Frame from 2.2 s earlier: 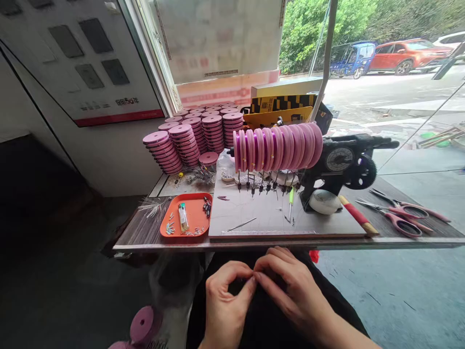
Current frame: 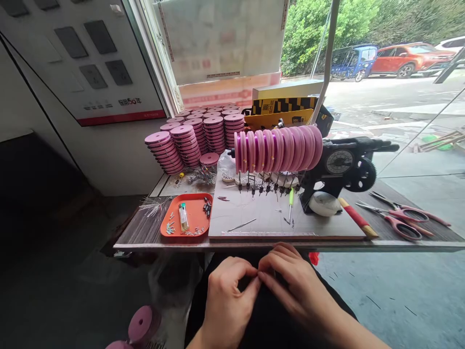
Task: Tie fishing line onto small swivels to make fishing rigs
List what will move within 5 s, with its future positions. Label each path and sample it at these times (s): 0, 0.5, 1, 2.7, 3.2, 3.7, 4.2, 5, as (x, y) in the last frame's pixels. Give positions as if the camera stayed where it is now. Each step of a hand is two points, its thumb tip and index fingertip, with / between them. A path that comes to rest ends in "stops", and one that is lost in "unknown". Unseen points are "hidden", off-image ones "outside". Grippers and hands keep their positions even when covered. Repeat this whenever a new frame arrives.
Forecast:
thin clear fishing line: (258, 272) (265, 267) (262, 268) hidden hidden hidden (251, 271) (247, 272)
left hand: (256, 274)/(260, 283) (257, 271)/(258, 262) (253, 269)/(256, 274) (193, 230)/(195, 234) (189, 227)/(192, 232) (189, 222)/(194, 226) (244, 269)/(233, 259) (247, 273)/(239, 262)
right hand: (263, 270)/(265, 283) (267, 265)/(271, 275) (266, 266)/(270, 278) unknown

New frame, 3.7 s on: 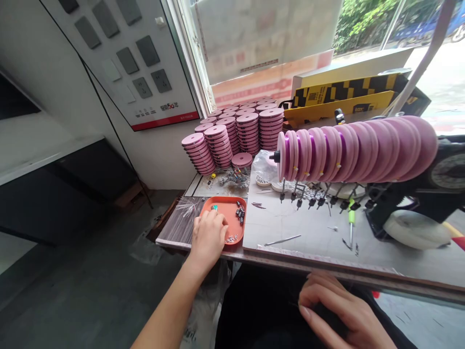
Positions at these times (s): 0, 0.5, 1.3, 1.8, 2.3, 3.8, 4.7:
left hand: (223, 224)/(227, 230) (290, 296)/(274, 278) (294, 301)/(282, 283) (286, 299)/(285, 283) (229, 241)/(232, 240) (225, 230)/(227, 236) (221, 227)/(224, 238)
right hand: (304, 307)/(309, 321) (312, 302)/(313, 318) (300, 299)/(299, 312) (303, 296)/(304, 310) (296, 291)/(298, 303) (278, 257)/(277, 264) (278, 259)/(276, 266)

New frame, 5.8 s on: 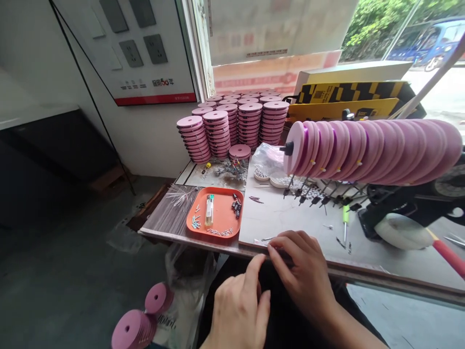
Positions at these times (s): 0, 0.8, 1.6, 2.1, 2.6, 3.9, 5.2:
thin clear fishing line: hidden hidden hidden hidden (355, 232) (360, 232) (364, 224)
small metal swivel: hidden hidden hidden hidden hidden (341, 255) (355, 260)
left hand: (260, 293)/(263, 256) (255, 278)/(260, 242) (251, 266)/(258, 242) (254, 264)/(270, 237) (327, 283)/(329, 280) (344, 250)/(333, 263) (362, 257)/(344, 273)
right hand: (274, 247)/(271, 254) (277, 245)/(271, 252) (336, 249)/(344, 264) (341, 249)/(342, 264) (361, 256)/(362, 269) (366, 255)/(350, 270) (355, 252)/(369, 270)

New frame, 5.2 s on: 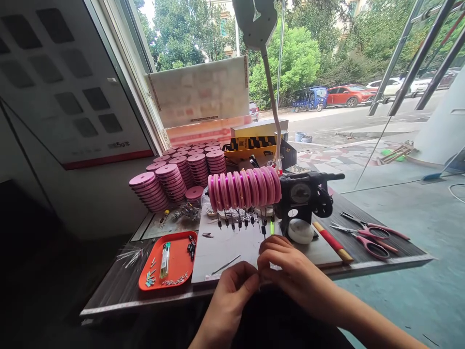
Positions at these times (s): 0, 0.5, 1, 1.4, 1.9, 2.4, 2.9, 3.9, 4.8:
thin clear fishing line: (262, 244) (263, 248) (264, 257) (264, 259) (264, 258) (267, 258) (274, 267) (265, 270) (264, 254)
small metal swivel: (259, 274) (262, 290) (265, 297) (266, 291) (268, 288) (267, 291) (269, 292) (267, 288) (271, 292)
left hand: (260, 271)/(258, 288) (263, 278)/(260, 286) (266, 285)/(265, 288) (270, 290)/(271, 297) (270, 288)/(273, 296) (272, 290)/(273, 299) (267, 293)/(263, 291) (267, 288)/(267, 291) (258, 284)/(264, 291)
right hand: (261, 268)/(266, 279) (266, 271)/(264, 279) (261, 281)/(262, 287) (265, 279)/(267, 287) (268, 278)/(269, 287) (268, 279)/(268, 288) (284, 251)/(289, 255) (270, 271)/(257, 257) (259, 270)/(256, 278)

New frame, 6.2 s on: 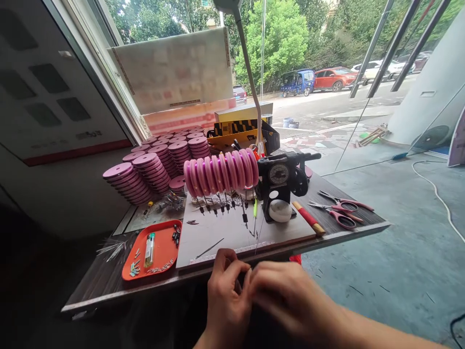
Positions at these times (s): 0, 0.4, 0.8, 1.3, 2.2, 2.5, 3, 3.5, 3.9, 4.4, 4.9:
thin clear fishing line: (256, 246) (238, 256) (252, 259) (264, 249) (242, 258) (246, 248) (231, 257) (243, 251) (240, 244) (239, 251) (221, 258)
small metal swivel: hidden hidden (252, 270) (263, 272) (243, 266) (243, 269) (242, 269) (241, 269) stops
left hand: (252, 270)/(257, 278) (235, 268)/(245, 269) (251, 272)/(254, 277) (263, 275)/(257, 272) (241, 269)/(241, 277) (242, 273)/(240, 275) (231, 269)/(240, 273) (240, 272)/(235, 269) (232, 270)/(239, 272) (236, 270)/(234, 273) (221, 268)/(231, 264)
right hand: (253, 290)/(254, 310) (230, 251)/(227, 258) (247, 251)/(243, 251) (273, 290)/(264, 290) (233, 253)/(228, 253) (246, 299)/(245, 304) (210, 255)/(212, 256) (245, 295)/(238, 291) (223, 286)/(232, 301) (241, 278)/(239, 282) (209, 256)/(213, 262)

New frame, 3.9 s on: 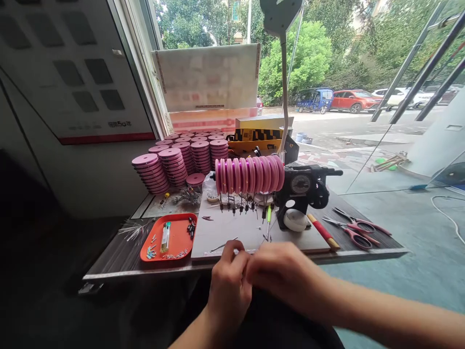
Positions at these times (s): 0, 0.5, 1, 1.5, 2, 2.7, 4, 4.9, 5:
thin clear fishing line: (262, 239) (261, 245) (243, 249) (261, 246) (261, 246) (264, 252) (263, 249) (261, 240) (248, 253)
left hand: (250, 263)/(258, 266) (255, 263)/(254, 265) (240, 259)/(250, 258) (254, 264)/(250, 263) (256, 266)/(249, 265) (258, 271)/(263, 278) (261, 265)/(256, 266) (253, 267)/(265, 271) (250, 266)/(262, 267)
right hand: (248, 272)/(255, 288) (264, 269)/(259, 274) (234, 245)/(237, 251) (267, 285)/(259, 286) (261, 283)/(257, 285) (260, 292)/(259, 309) (269, 258)/(263, 265) (259, 267)/(259, 278) (244, 248)/(247, 252)

